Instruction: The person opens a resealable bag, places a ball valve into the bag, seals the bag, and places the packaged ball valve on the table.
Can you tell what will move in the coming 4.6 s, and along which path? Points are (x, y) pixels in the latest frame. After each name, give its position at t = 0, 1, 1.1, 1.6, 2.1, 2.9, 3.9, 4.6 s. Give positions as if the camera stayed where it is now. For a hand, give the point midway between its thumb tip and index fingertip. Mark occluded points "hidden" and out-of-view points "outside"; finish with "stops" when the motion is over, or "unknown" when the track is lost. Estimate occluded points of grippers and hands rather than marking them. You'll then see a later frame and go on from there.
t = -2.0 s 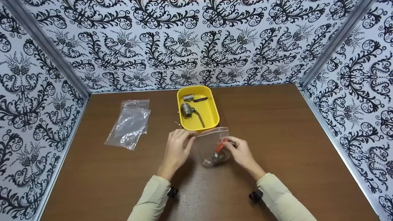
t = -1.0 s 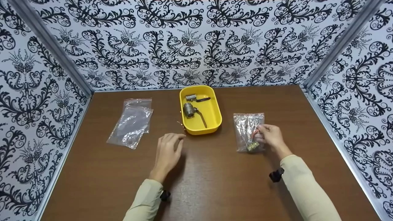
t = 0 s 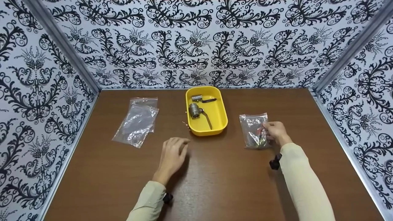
clear resealable bag: (136, 125) (136, 125) (136, 125) (136, 125) (135, 125) (134, 136) stops
clear resealable bag: (142, 114) (142, 114) (142, 114) (142, 114) (142, 114) (146, 120) (147, 122) (145, 126)
left hand: (189, 145) (185, 144) (182, 142) (165, 134) (157, 129) (159, 130) (155, 129) (153, 126)
right hand: (264, 126) (269, 125) (266, 124) (237, 138) (220, 153) (214, 157) (210, 159) (209, 161)

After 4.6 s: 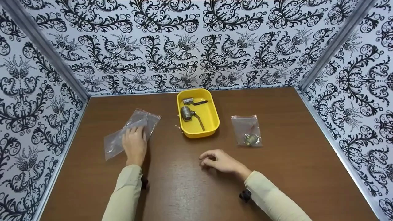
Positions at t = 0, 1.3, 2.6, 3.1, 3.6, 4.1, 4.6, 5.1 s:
clear resealable bag: (126, 140) (162, 146) (184, 153) (184, 147) (183, 151) (183, 153) (183, 157) (186, 160)
left hand: (145, 131) (171, 152) (205, 164) (207, 160) (205, 161) (204, 162) (206, 163) (205, 166)
right hand: (203, 162) (203, 162) (205, 155) (206, 159) (206, 164) (206, 165) (207, 160) (207, 147)

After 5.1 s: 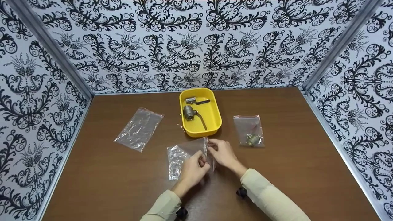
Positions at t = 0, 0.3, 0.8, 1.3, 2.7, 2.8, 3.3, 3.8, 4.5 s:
clear resealable bag: (187, 158) (187, 158) (187, 156) (184, 155) (175, 155) (174, 155) stops
large steel ball valve with dark lever: (190, 113) (190, 113) (190, 113) (190, 113) (189, 112) (189, 112) (191, 117) stops
left hand: (207, 165) (205, 162) (198, 150) (193, 148) (189, 149) (188, 149) stops
right hand: (209, 146) (208, 148) (207, 148) (203, 145) (191, 116) (189, 117) (195, 123) stops

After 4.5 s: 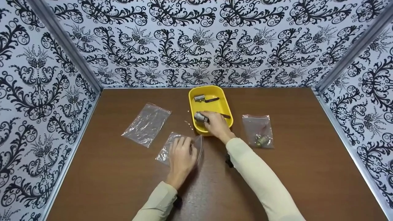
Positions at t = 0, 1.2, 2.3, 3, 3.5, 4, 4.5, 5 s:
clear resealable bag: (179, 151) (184, 150) (180, 140) (186, 150) (190, 151) (196, 152) (200, 153) (204, 152)
large steel ball valve with dark lever: (201, 117) (212, 135) (206, 150) (207, 149) (201, 154) (202, 155) hidden hidden
left hand: (193, 146) (199, 143) (203, 142) (206, 144) (207, 144) (204, 142) (203, 138) (201, 135)
right hand: (203, 119) (217, 139) (211, 160) (212, 155) (207, 166) (206, 164) (206, 162) (206, 154)

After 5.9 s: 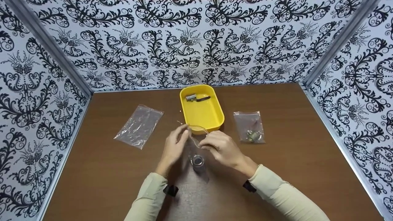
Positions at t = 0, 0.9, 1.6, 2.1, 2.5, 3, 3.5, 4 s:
large steel ball valve with dark lever: (198, 161) (203, 158) (205, 155) (205, 155) (205, 154) (200, 149) stops
left hand: (188, 129) (192, 135) (198, 137) stops
right hand: (201, 148) (221, 134) (211, 131) (202, 137) stops

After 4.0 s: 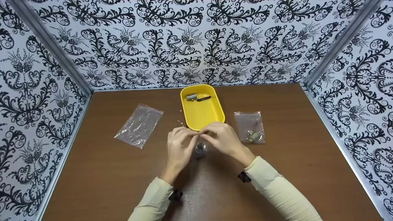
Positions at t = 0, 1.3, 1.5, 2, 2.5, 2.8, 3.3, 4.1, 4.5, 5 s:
right hand: (200, 136) (203, 137) (203, 137) (205, 138) (205, 138) (204, 138) (205, 138) (207, 138) stops

